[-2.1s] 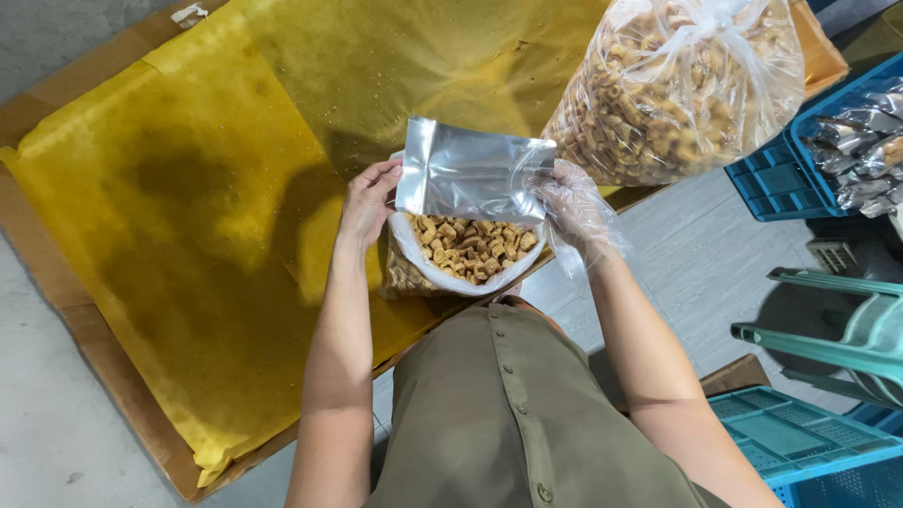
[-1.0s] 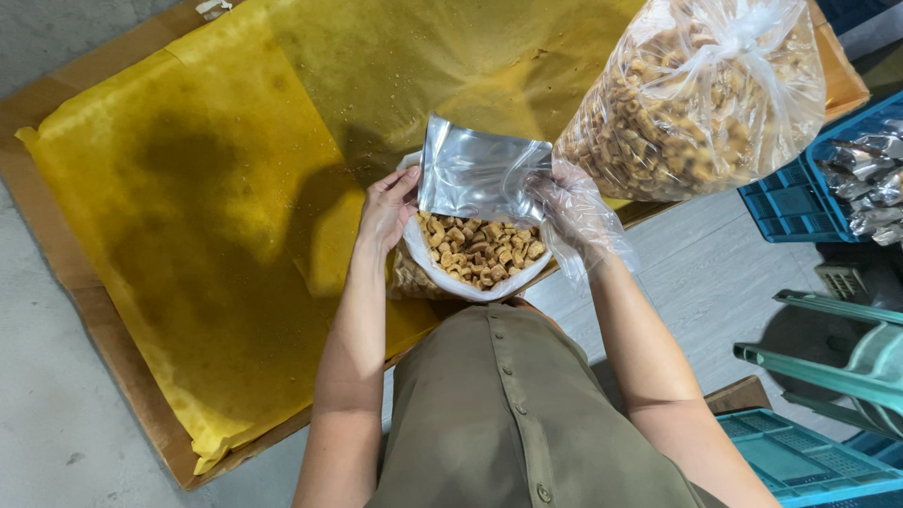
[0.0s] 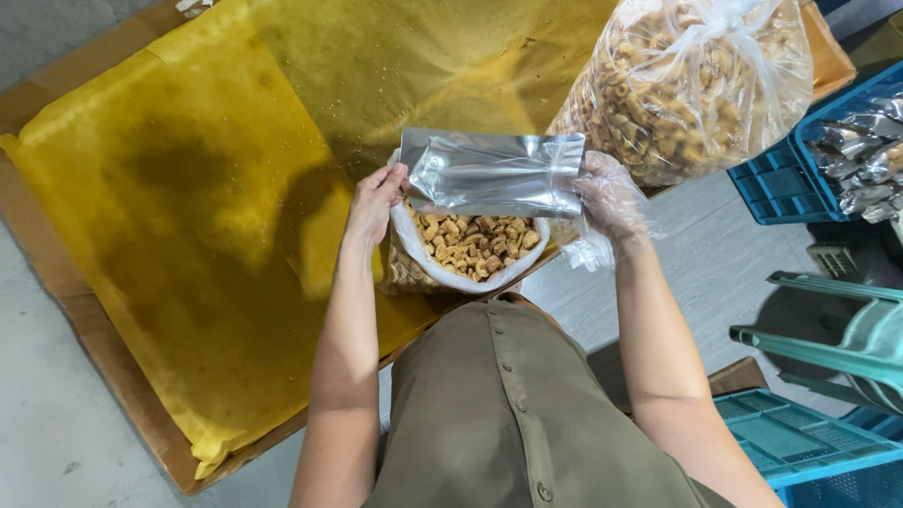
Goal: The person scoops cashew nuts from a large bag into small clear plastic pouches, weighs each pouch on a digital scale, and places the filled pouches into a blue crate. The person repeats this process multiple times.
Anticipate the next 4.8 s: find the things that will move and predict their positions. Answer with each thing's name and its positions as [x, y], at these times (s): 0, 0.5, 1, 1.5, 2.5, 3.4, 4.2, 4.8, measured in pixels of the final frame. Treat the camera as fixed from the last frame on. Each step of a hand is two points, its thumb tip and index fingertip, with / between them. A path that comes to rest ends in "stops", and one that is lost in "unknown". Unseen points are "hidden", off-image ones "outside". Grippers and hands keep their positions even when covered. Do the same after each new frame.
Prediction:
clear and silver stand-up pouch: [492, 174] [490, 185] [409, 155] [347, 176] [385, 181] [456, 192] [501, 195] [464, 194]
left hand: [400, 167]/[411, 171] [477, 206]/[478, 198] [385, 169]/[400, 125] [325, 198]/[338, 160] [361, 194]/[372, 154] [473, 220]/[473, 180] [504, 215]/[490, 178] [462, 210]/[459, 165]
right hand: [557, 182]/[558, 166] [492, 190]/[490, 176] [471, 181]/[471, 139] [404, 205]/[408, 163] [436, 238]/[441, 205] [536, 179]/[539, 156] [546, 177]/[528, 173] [501, 231]/[529, 205]

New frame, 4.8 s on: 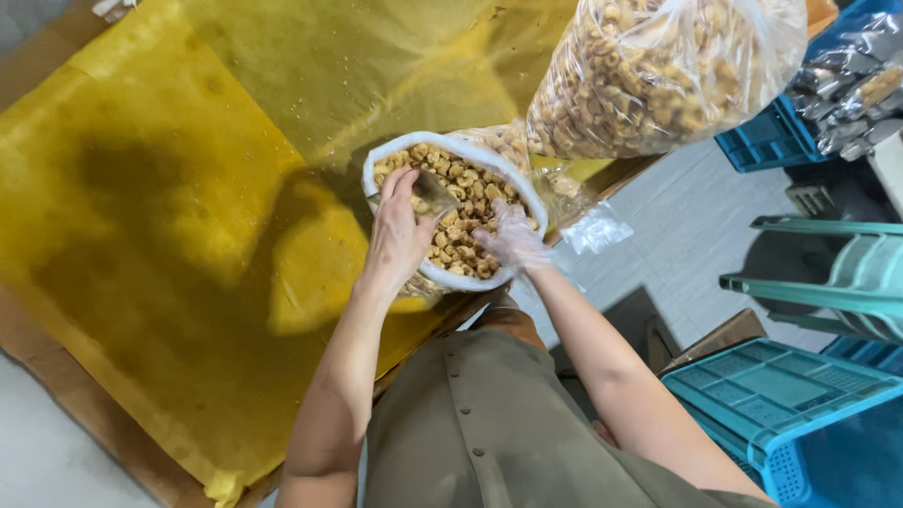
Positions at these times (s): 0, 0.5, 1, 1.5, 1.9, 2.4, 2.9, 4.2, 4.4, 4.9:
clear and silver stand-up pouch: [423, 200] [406, 212] [401, 206] [448, 201] [471, 193] [470, 188] [379, 190] [438, 197] [443, 198] [453, 183]
left hand: [423, 218]/[412, 170] [393, 231]/[386, 186] [391, 232]/[382, 183] [447, 227]/[432, 175] [473, 221]/[449, 166] [469, 211]/[457, 165] [364, 218]/[363, 168] [431, 222]/[419, 173] [447, 222]/[426, 170] [450, 212]/[441, 159]
right hand: [472, 226]/[499, 192] [455, 259]/[444, 214] [457, 250]/[445, 229] [509, 175]/[507, 147] [506, 165]/[486, 162] [479, 135]/[461, 145] [428, 207]/[422, 168] [473, 188]/[474, 153] [462, 200]/[467, 161] [487, 178]/[495, 154]

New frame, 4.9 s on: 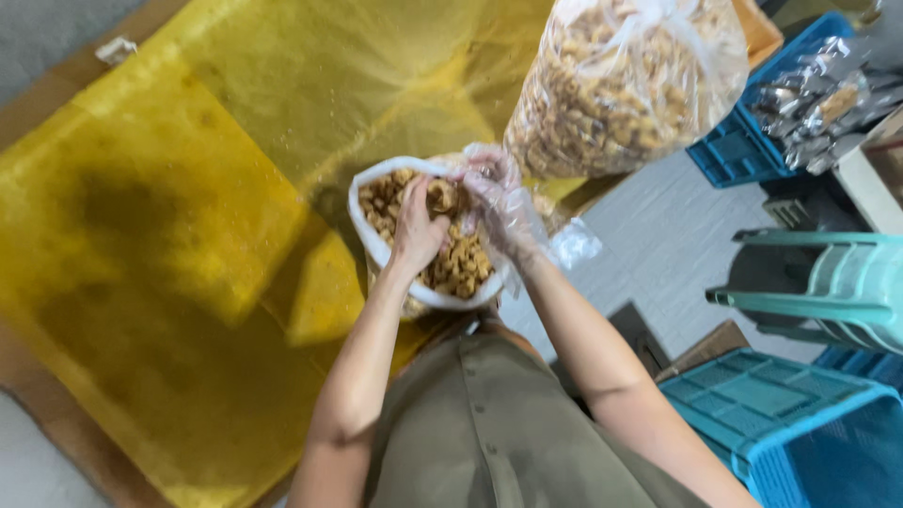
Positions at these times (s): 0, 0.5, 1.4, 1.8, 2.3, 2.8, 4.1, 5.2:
clear and silver stand-up pouch: [442, 199] [432, 208] [408, 227] [421, 225] [426, 216] [433, 209] [504, 230] outside
left hand: [440, 226]/[430, 177] [424, 228]/[420, 190] [397, 246]/[398, 208] [407, 246]/[413, 204] [412, 234]/[417, 194] [420, 226]/[422, 190] [485, 231]/[503, 205] outside
right hand: [473, 192]/[480, 170] [456, 188]/[451, 173] [470, 276]/[479, 261] [472, 272]/[463, 256] [472, 222]/[464, 201] [474, 213]/[468, 185] [549, 236]/[549, 222] [651, 481]/[665, 482]

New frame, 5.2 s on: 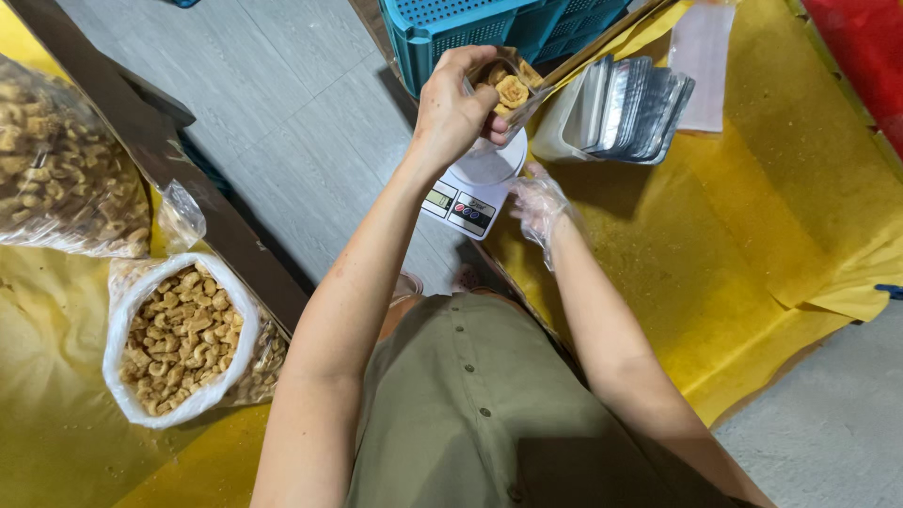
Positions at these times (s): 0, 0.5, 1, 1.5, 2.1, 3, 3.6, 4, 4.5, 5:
clear and silver stand-up pouch: [505, 99] [522, 104] [537, 94] [512, 95] [494, 104] stops
left hand: [488, 91]/[494, 56] [508, 101]/[514, 71] [554, 92]/[558, 60] [497, 105]/[508, 38] [502, 105]/[482, 73] [192, 331]/[138, 341] [495, 66]/[494, 60] [486, 53]/[485, 45] [177, 300]/[152, 292] [412, 156]/[396, 73]
right hand: [512, 187]/[523, 165] [518, 194]/[539, 163] [604, 92]/[630, 40] [596, 86]/[613, 51] [556, 102]/[562, 76] [590, 91]/[602, 67] [570, 107]/[581, 86] [572, 104]/[584, 83] [618, 97]/[635, 77] [560, 109]/[573, 86]

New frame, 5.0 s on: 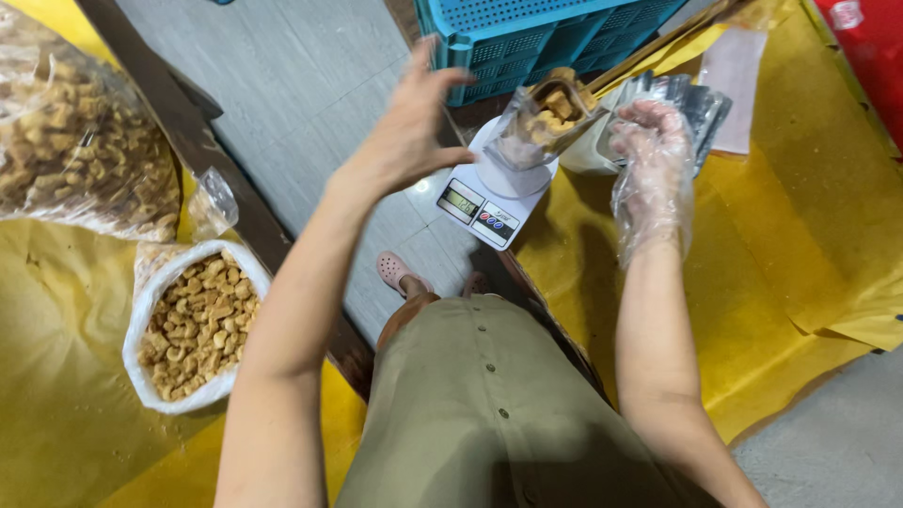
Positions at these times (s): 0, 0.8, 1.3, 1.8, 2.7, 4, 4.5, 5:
clear and silver stand-up pouch: [545, 120] [449, 163] [390, 304] [378, 324] [391, 325] [433, 306] [412, 313] [405, 302]
left hand: [465, 167]/[459, 86] [439, 96]/[412, 96] [374, 250]/[384, 222] [352, 239]/[383, 227] [342, 284]/[356, 260] [416, 233]/[417, 198] [426, 226]/[427, 210] [347, 237]/[313, 249]
right hand: [617, 132]/[632, 110] [534, 124]/[527, 112] [412, 204]/[426, 215] [408, 213]/[412, 234] [422, 214]/[393, 208] [440, 227]/[440, 212] [433, 229]/[429, 221] [434, 232]/[431, 223]

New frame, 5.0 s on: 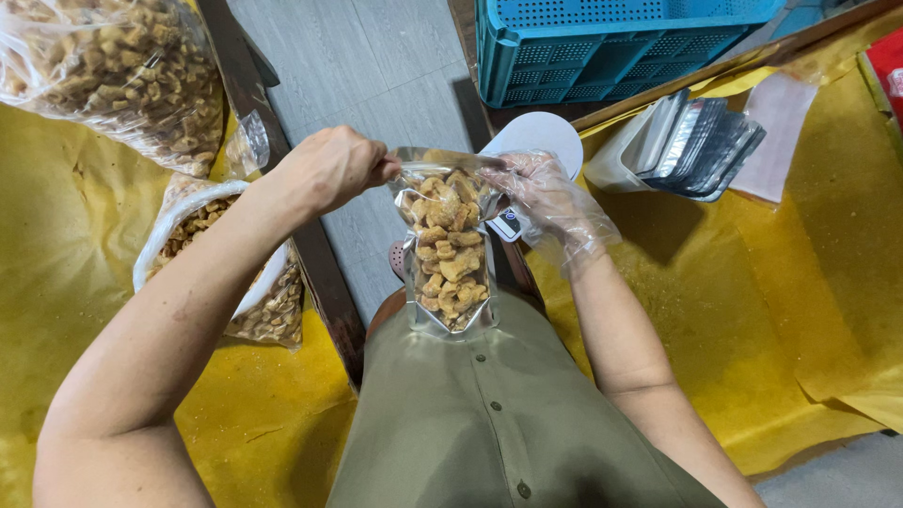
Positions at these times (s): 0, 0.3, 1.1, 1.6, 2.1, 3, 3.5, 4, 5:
clear and silver stand-up pouch: [447, 240] [454, 226] [556, 18] [531, 105] [486, 104] [521, 37] hidden hidden hidden
clear and silver stand-up pouch: hidden hidden hidden hidden hidden hidden [674, 119] [673, 119] [379, 112]
left hand: [396, 169]/[360, 179] [436, 165]/[443, 148] [551, 33]/[548, 16] [519, 115]/[523, 112] [470, 116]/[486, 102] [586, 19]/[583, 26] [676, 129]/[650, 101] [668, 128]/[650, 110] [366, 135]/[363, 141]
right hand: [484, 176]/[480, 169] [477, 161]/[467, 151] [568, 16]/[565, 20] [535, 102]/[540, 101] [488, 109]/[497, 112] [634, 33]/[632, 32] [722, 66]/[719, 61] [707, 73]/[702, 68] [378, 89]/[375, 95]

